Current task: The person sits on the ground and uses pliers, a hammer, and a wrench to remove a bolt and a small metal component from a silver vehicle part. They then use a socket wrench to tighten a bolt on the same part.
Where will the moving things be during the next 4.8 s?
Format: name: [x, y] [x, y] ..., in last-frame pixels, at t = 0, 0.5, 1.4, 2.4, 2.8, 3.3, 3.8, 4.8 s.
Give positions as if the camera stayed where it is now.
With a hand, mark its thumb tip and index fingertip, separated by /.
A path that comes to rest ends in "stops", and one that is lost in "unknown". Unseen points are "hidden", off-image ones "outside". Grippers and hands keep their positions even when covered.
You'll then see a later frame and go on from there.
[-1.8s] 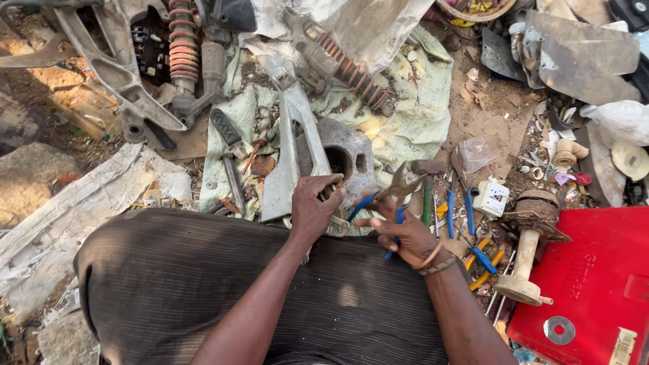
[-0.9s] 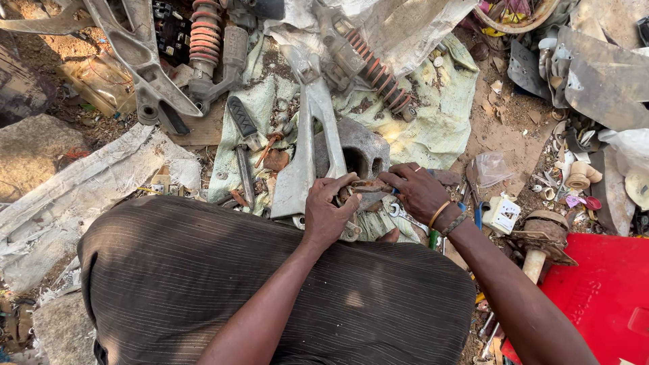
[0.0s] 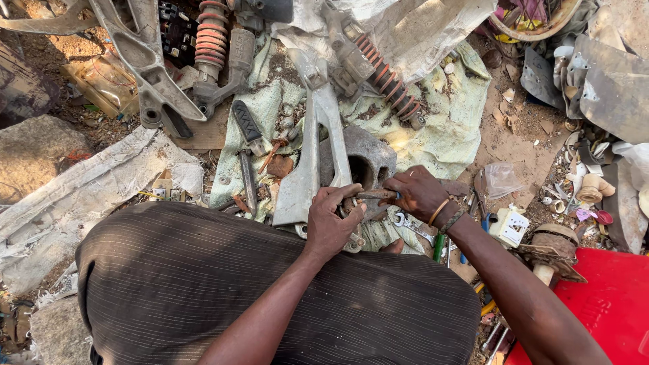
blue-handled pliers: [390, 195] [394, 194] [403, 236] [413, 244] [410, 233] [407, 233] [406, 229] [418, 278]
left hand: [364, 209]/[359, 189] [363, 208]/[356, 188] [368, 213]/[362, 193] [362, 197]/[366, 192] [362, 192]/[361, 193] [364, 195]/[358, 196] [365, 192]/[360, 197] [362, 208]/[361, 190]
right hand: [385, 205]/[388, 189] [387, 210]/[392, 196] [396, 244]/[396, 225] [412, 247]/[410, 228] [408, 249]/[410, 224] [405, 249]/[409, 222] [406, 244]/[404, 212] [407, 295]/[413, 268]

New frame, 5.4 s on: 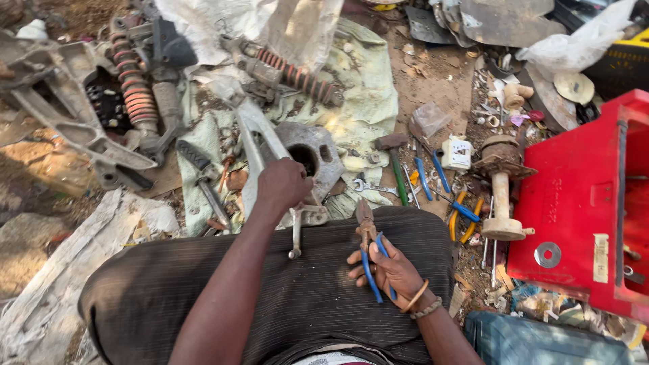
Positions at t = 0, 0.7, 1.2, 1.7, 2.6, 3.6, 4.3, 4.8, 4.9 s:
silver footrest bracket: [266, 152] [266, 152] [266, 152] [266, 152] [266, 152] [268, 167] [276, 167] [269, 161] [268, 162]
blue-handled pliers: [372, 248] [369, 248] [369, 248] [368, 250] [384, 258] [329, 209] [344, 212] [351, 199] [351, 200]
left hand: [306, 182]/[297, 183] [300, 174]/[299, 173] [312, 178]/[297, 176] [312, 185]/[292, 185] outside [302, 212]/[290, 203] [274, 208]/[275, 214] [309, 201]/[292, 191] [306, 202]/[293, 193]
right hand: [372, 247]/[359, 238] [363, 252]/[350, 237] [365, 251]/[352, 237] [366, 251]/[351, 239] [387, 244]/[377, 235] [349, 217]/[343, 194] [340, 215]/[342, 198] [345, 209]/[349, 195] [344, 207]/[350, 192]

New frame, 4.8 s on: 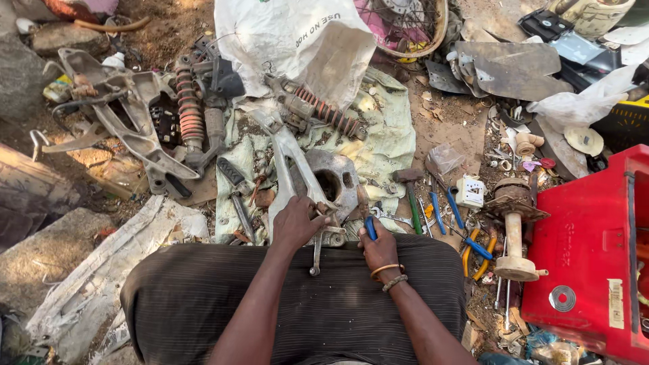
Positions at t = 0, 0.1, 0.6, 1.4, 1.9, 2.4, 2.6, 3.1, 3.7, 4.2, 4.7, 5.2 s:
silver footrest bracket: [294, 180] [294, 181] [294, 191] [294, 191] [296, 187] [295, 185] [295, 184] [261, 185] [248, 189] [267, 173] [333, 183] [361, 176]
blue-handled pliers: [367, 218] [366, 218] [362, 222] [385, 227] [381, 215] [362, 215] stops
small rusty metal piece: [321, 208] [320, 208] [112, 262] hidden hidden hidden hidden hidden hidden hidden hidden hidden
left hand: [328, 219]/[313, 209] [325, 219]/[313, 211] [125, 262]/[137, 233] [340, 280]/[313, 243] [323, 270]/[314, 246] [321, 223]/[315, 217] [320, 225]/[316, 219] [260, 240]/[256, 219] [247, 232]/[237, 218] [233, 246]/[244, 222] [301, 215]/[311, 211] [352, 204]/[365, 202]
right hand: [361, 230]/[366, 218] [360, 228]/[366, 215] [368, 226]/[371, 227] [386, 220]/[381, 221] [375, 220]/[390, 211] [338, 231]/[342, 222] [332, 238]/[344, 220] [284, 257]/[284, 228] [278, 271]/[279, 251] [314, 224]/[317, 219] [353, 238]/[350, 238] [362, 234]/[376, 220]

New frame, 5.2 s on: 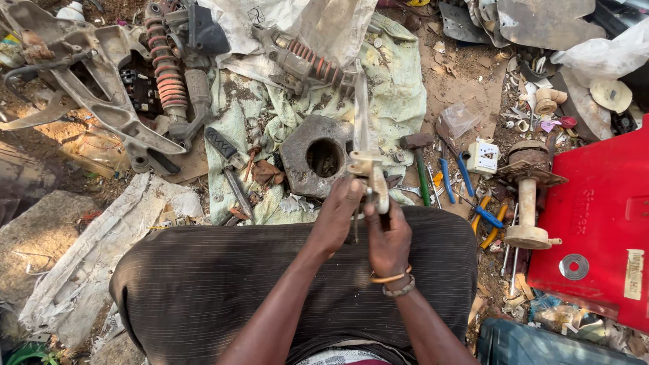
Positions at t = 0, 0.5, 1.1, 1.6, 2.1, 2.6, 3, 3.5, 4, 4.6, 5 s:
silver footrest bracket: [364, 147] [386, 143] [382, 145] [379, 149] [392, 147] [354, 141] [320, 145] [323, 135] [333, 133] [377, 103] [377, 103]
left hand: [355, 184]/[369, 176] [371, 228]/[367, 218] [359, 234]/[357, 227] [352, 230]/[349, 217] [366, 214]/[364, 208] [345, 203]/[343, 187] [296, 196]/[295, 196] [307, 180]/[286, 185] [264, 176]/[261, 174] [350, 172]/[342, 174] [364, 170]/[353, 171]
right hand: [365, 211]/[380, 194] [392, 207]/[395, 196] [387, 210]/[393, 194] [391, 212]/[397, 198] [418, 212]/[416, 200] [360, 211]/[365, 193] [326, 210]/[337, 192] [352, 203]/[361, 192] [368, 223]/[371, 217] [505, 315]/[511, 290] [645, 252]/[648, 247]

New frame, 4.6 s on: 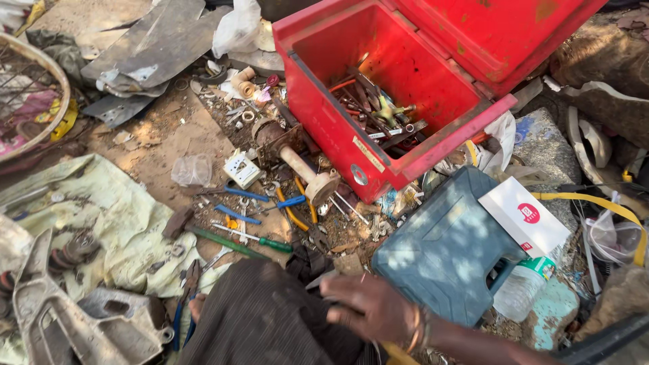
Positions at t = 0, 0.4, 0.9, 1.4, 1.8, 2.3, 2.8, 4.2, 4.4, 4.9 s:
silver footrest bracket: [66, 324] [66, 324] [66, 324] [85, 329] outside outside outside outside stops
green Y-shaped socket wrench: hidden [404, 119] [405, 109] [370, 137] [173, 301] [128, 331] [115, 348] [117, 336] [128, 334] [130, 338]
left hand: [176, 293]/[178, 297] [189, 277]/[188, 281] [186, 284]/[182, 288] outside [110, 358]/[132, 352] [109, 348]/[139, 339] [108, 349]/[137, 337] [98, 358]/[141, 347] [99, 356]/[141, 348] [96, 355]/[129, 342]
right hand: [335, 306]/[326, 279] [419, 120]/[420, 113] [401, 112]/[412, 94] [356, 141]/[356, 144] [154, 317]/[170, 308] [114, 356]/[135, 338] outside/[118, 346] outside/[130, 338] [124, 362]/[165, 334] [110, 360]/[115, 350]

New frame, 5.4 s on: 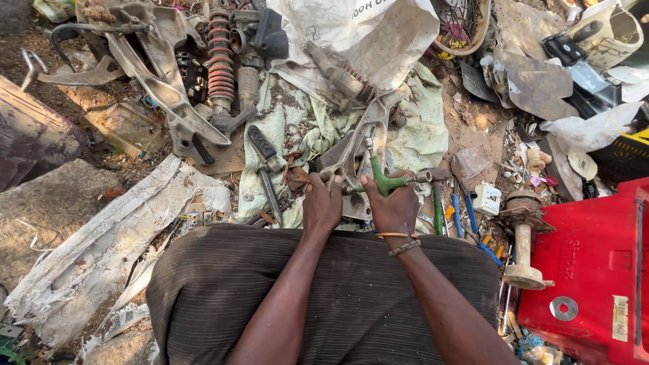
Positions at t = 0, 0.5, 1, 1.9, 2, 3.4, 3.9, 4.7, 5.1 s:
silver footrest bracket: [360, 154] [369, 149] [374, 144] [399, 175] [399, 175] [399, 175] [391, 148] [375, 141] [369, 141]
green Y-shaped socket wrench: [383, 181] [383, 182] [381, 180] [383, 167] [380, 164] [389, 158] [382, 158] [385, 169] [380, 158]
left hand: [336, 180]/[325, 181] [336, 177]/[323, 165] [336, 173]/[322, 164] [345, 223]/[324, 215] [346, 247]/[326, 238] [411, 151]/[394, 140] [384, 145]/[379, 119] [393, 148]/[362, 162] [351, 135]/[346, 110]
right hand: [359, 177]/[387, 180] [361, 177]/[377, 211] [358, 177]/[378, 204] [363, 167]/[384, 174] [363, 170]/[395, 166] [385, 181]/[413, 161] [373, 169]/[380, 170] [367, 171]/[373, 187] [361, 165]/[378, 178]

